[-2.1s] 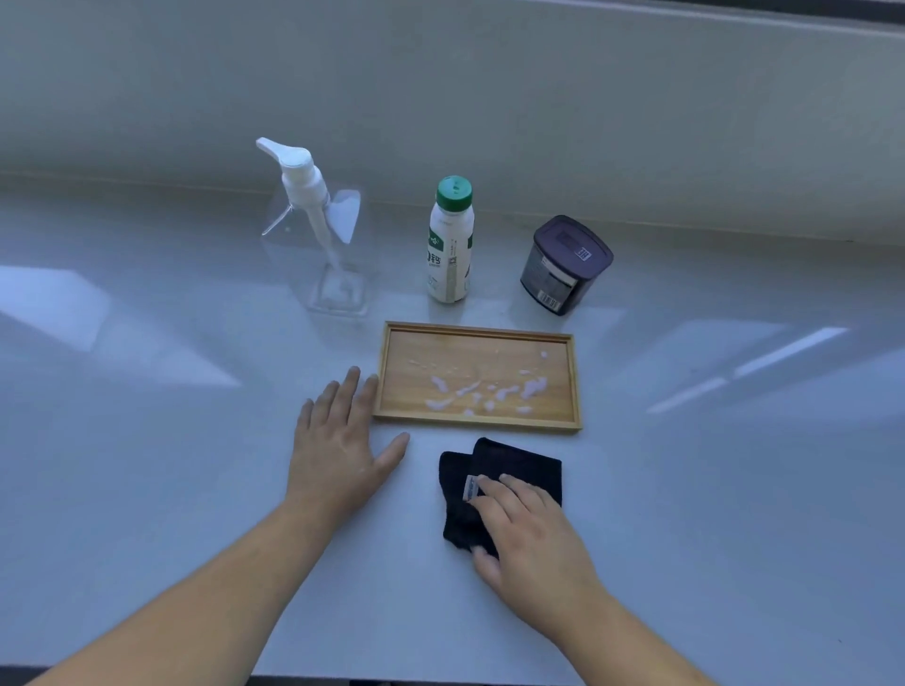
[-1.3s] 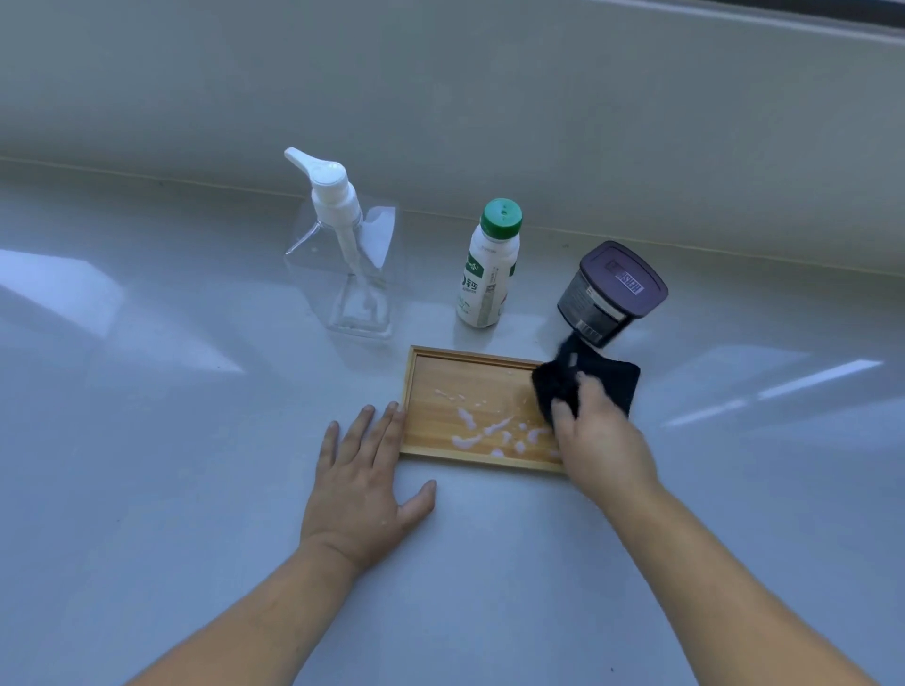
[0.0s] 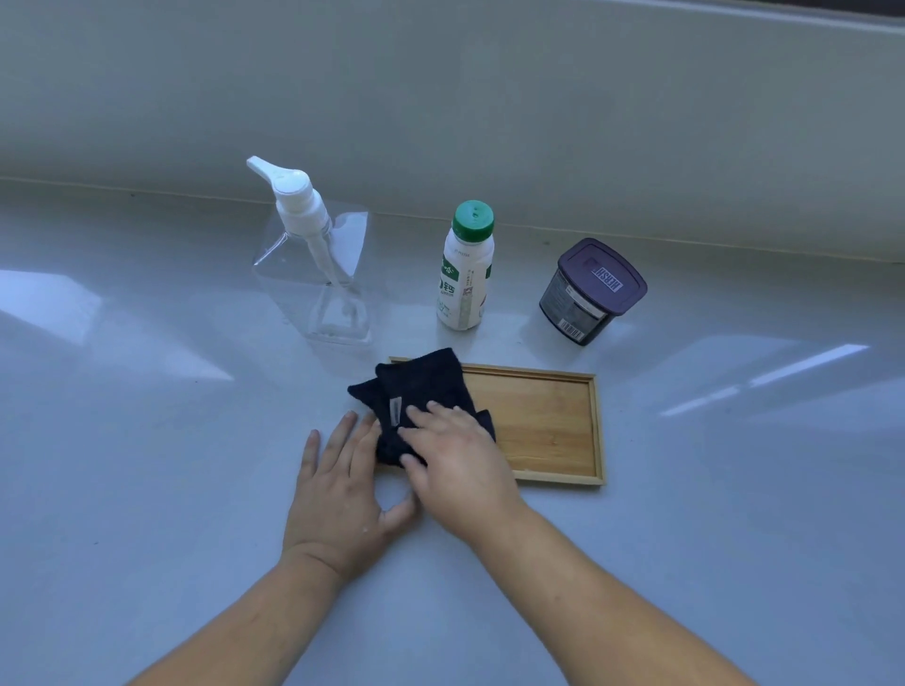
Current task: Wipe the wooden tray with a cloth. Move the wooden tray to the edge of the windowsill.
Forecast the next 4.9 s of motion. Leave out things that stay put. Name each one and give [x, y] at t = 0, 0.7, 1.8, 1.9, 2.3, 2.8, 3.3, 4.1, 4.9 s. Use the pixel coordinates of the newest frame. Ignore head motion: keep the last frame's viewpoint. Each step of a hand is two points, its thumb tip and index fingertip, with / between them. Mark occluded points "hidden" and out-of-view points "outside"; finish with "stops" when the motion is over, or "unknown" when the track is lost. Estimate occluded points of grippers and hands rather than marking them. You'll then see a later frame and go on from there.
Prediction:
black cloth: [421, 405] [481, 403] [464, 556] [454, 582] [451, 559] stops
wooden tray: [495, 421] [495, 421] [495, 421] [495, 421] [492, 431] [505, 423] [613, 421] [778, 375] [761, 294]
left hand: [411, 486]/[373, 423] [415, 492]/[377, 422] [388, 475]/[376, 423] [382, 472]/[374, 421] [404, 442]/[385, 412] [400, 411]/[392, 415] [520, 393]/[509, 419] [778, 343]/[723, 378] [764, 242]/[719, 289]
right hand: [406, 453]/[402, 428] [456, 435]/[456, 408] [453, 671]/[456, 649] outside [547, 509]/[561, 463] [655, 399]/[616, 397] [822, 404]/[740, 403] outside/[894, 347] outside/[859, 262]

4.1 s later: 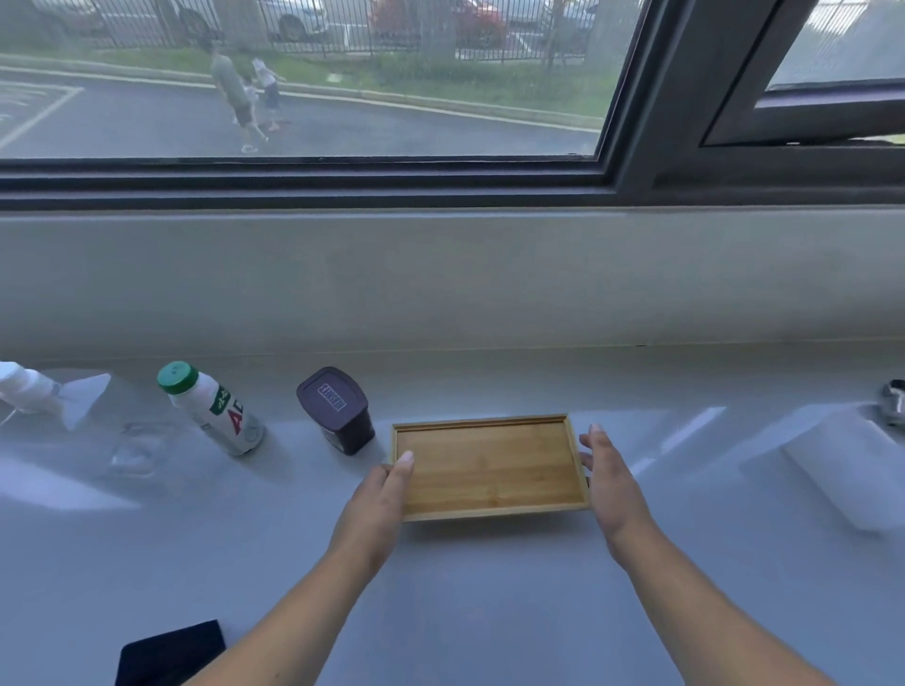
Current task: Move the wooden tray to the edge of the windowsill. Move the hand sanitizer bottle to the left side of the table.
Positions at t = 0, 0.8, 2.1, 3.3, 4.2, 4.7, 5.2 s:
wooden tray: [488, 467] [504, 391] [499, 378] stops
clear pump sanitizer bottle: [82, 417] [82, 417] [82, 417] [82, 417] [38, 433] outside hidden
left hand: [403, 451]/[412, 480] [444, 359]/[443, 396] [456, 413]/[443, 419] [23, 469]/outside [10, 454]/outside outside unknown
right hand: [597, 426]/[576, 431] [592, 339]/[575, 356] [545, 407]/[548, 395] [155, 455]/[216, 398] [101, 481]/[127, 477] outside unknown

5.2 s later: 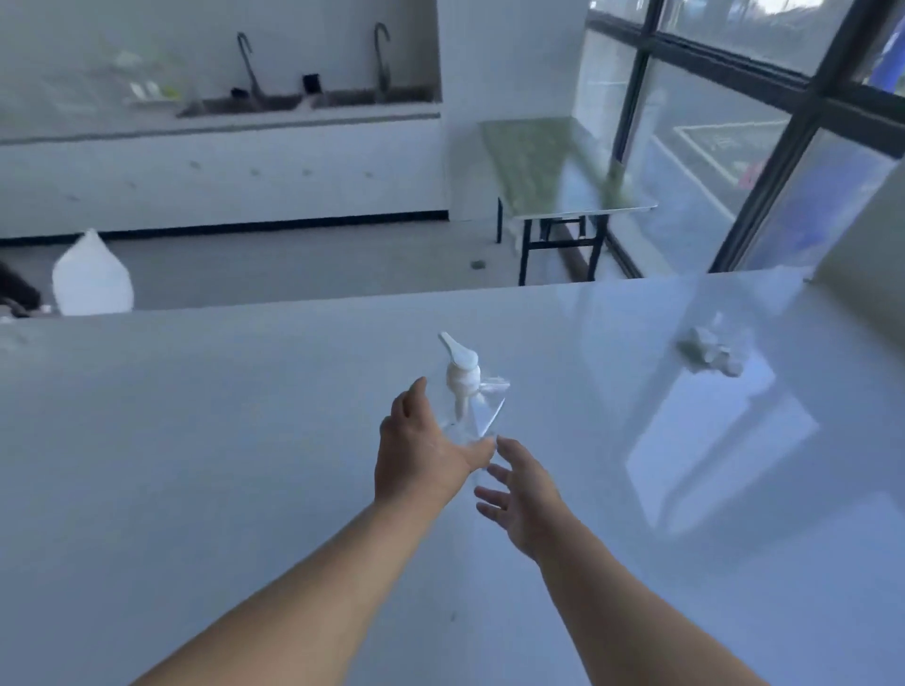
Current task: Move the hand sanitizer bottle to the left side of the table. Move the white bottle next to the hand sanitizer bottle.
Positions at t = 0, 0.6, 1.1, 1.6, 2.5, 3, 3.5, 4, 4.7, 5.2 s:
clear pump sanitizer bottle: [468, 406] [335, 433] [355, 437] [347, 441] stops
white bottle with green cap: hidden hidden hidden hidden hidden hidden outside outside [506, 438] [421, 440]
left hand: [491, 439]/[418, 379] [348, 453]/[272, 421] [373, 460]/[294, 420] [512, 557]/[504, 556] unknown
right hand: [496, 443]/[492, 449] [360, 451]/[360, 455] [381, 454]/[381, 459] [618, 525]/[604, 523] unknown

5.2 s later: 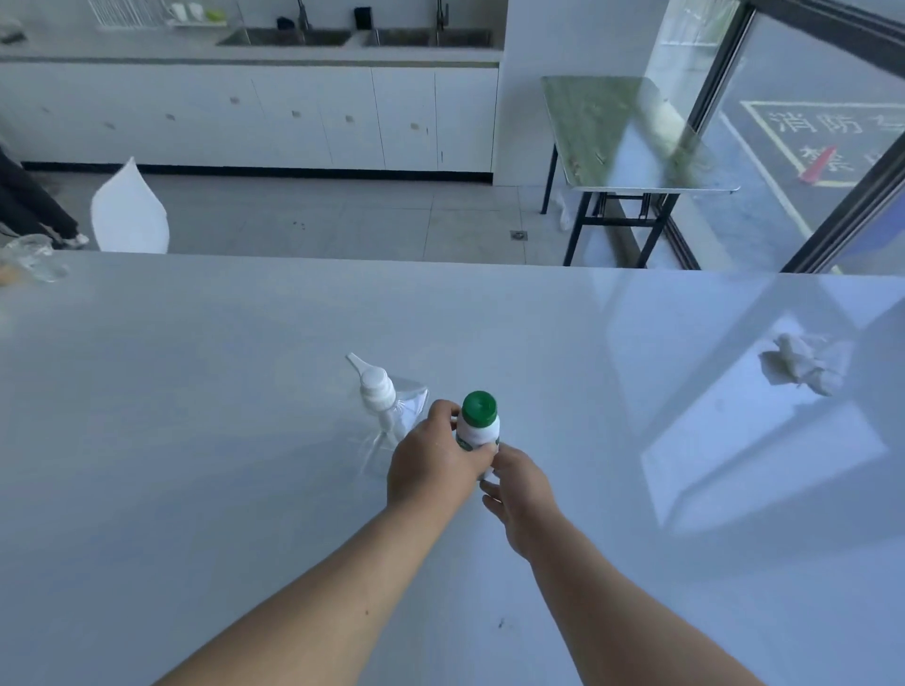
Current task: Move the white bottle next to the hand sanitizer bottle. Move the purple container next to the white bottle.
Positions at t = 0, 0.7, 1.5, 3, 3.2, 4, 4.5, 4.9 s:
purple lidded container: hidden hidden hidden hidden outside [646, 440] [598, 439] [604, 444]
left hand: [492, 437]/[463, 415] [505, 489]/[478, 482] outside unknown
right hand: [485, 464]/[473, 452] [529, 482]/[525, 473] outside unknown

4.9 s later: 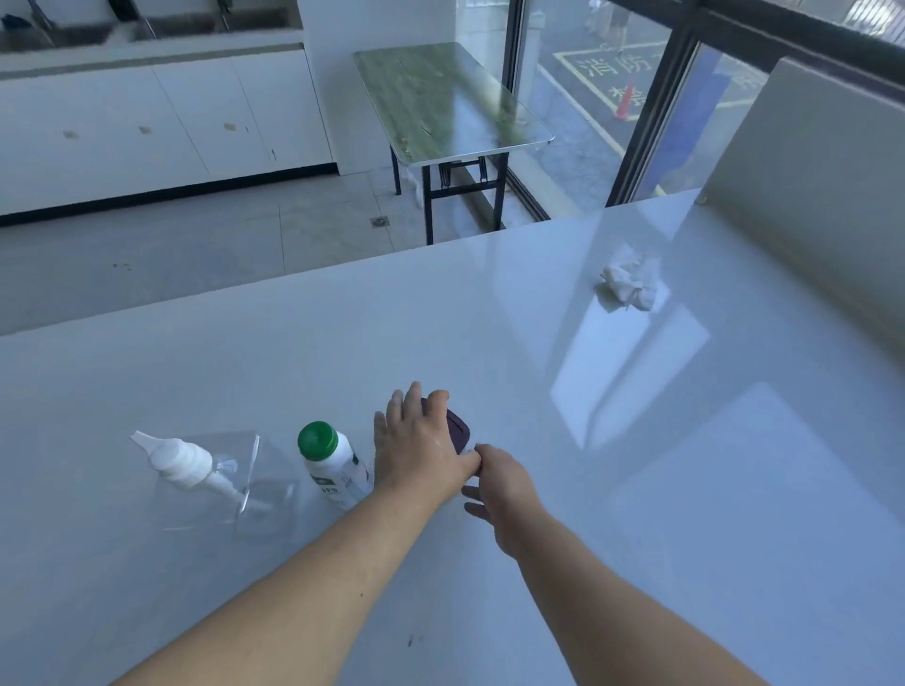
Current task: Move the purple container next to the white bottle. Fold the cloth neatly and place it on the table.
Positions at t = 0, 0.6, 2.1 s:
purple lidded container: [448, 433] [570, 520] hidden
left hand: [474, 447]/[440, 394] outside outside
right hand: [477, 458]/[457, 461] outside outside

